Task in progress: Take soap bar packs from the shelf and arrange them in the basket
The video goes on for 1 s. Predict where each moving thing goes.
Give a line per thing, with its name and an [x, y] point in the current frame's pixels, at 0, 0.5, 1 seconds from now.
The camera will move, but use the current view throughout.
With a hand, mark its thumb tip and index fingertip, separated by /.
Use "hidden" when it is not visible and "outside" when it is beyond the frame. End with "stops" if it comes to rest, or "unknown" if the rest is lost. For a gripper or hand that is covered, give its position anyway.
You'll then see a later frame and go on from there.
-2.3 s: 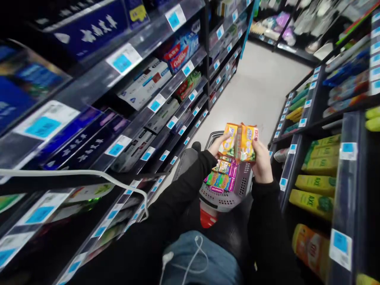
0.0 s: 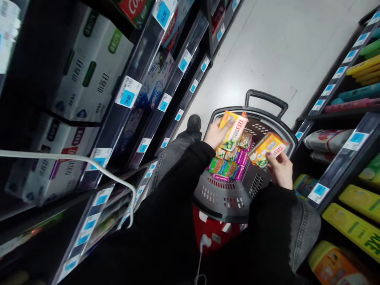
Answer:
orange soap bar pack: [268, 150] [240, 157] [240, 157]
orange soap bar pack: [233, 131] [224, 125] [225, 127]
left hand: [236, 117]/[230, 125] [225, 109]/[226, 115] [224, 111]/[226, 117]
right hand: [262, 152]/[264, 149] [242, 158]/[245, 156] [241, 157]/[244, 156]

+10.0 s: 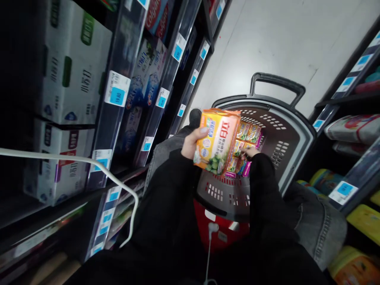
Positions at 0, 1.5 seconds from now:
left hand: [209, 130]/[222, 123] [219, 126]/[221, 127]
right hand: [237, 148]/[240, 155] [241, 162]/[244, 162]

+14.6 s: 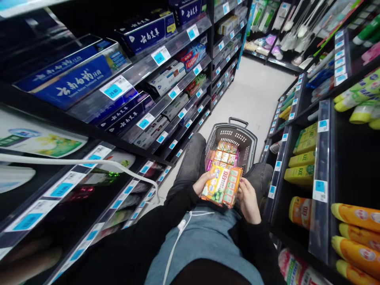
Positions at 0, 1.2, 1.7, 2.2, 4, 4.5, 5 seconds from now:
stack of orange soap bar packs: [222, 184] hidden [213, 121] [222, 120] [222, 124] [224, 125] [232, 129]
orange soap bar pack: hidden hidden hidden hidden [240, 154] [234, 149] hidden
right hand: [239, 180]/[236, 181] [246, 154]/[252, 156] [238, 148]/[242, 150] [237, 133]/[237, 139] [237, 160]/[239, 163] [237, 140]/[235, 145] [230, 131]/[235, 130]

